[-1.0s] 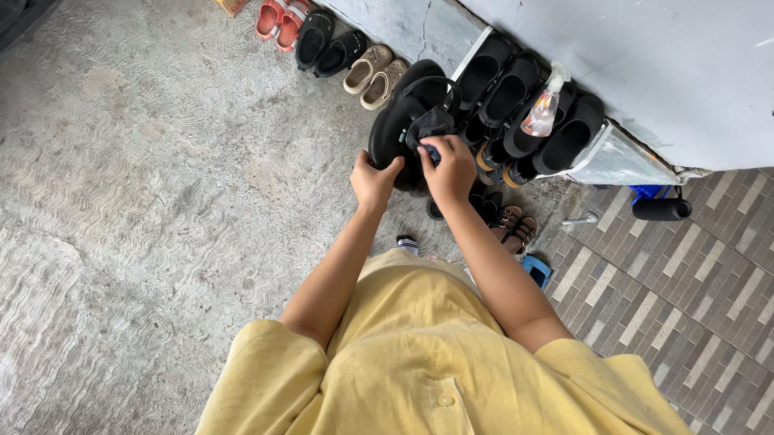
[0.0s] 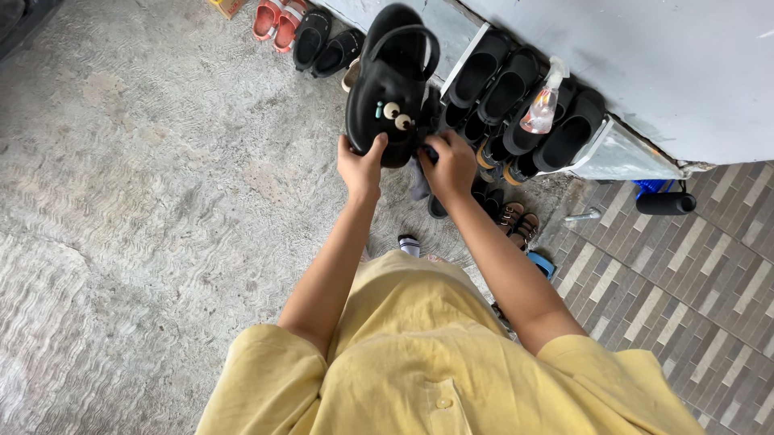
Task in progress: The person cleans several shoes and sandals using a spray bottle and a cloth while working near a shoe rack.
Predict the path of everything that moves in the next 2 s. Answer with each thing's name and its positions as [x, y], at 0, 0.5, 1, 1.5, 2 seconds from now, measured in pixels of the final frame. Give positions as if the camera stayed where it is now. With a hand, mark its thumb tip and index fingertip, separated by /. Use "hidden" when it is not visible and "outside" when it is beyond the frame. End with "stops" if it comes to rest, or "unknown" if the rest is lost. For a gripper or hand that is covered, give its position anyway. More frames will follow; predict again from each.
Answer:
black clog with cartoon eye charms: [391, 87] [403, 91] [406, 92] [392, 81] [399, 81]
dark gray cloth: [422, 166] [432, 131] [434, 131] [439, 150] [438, 106]
left hand: [383, 134]/[367, 136] [399, 142]/[376, 148] [400, 146]/[380, 148] [378, 135]/[362, 131] [390, 134]/[374, 135]
right hand: [425, 147]/[428, 141] [415, 127]/[429, 114] [411, 138]/[429, 124] [443, 136]/[454, 115] [429, 115]/[452, 89]

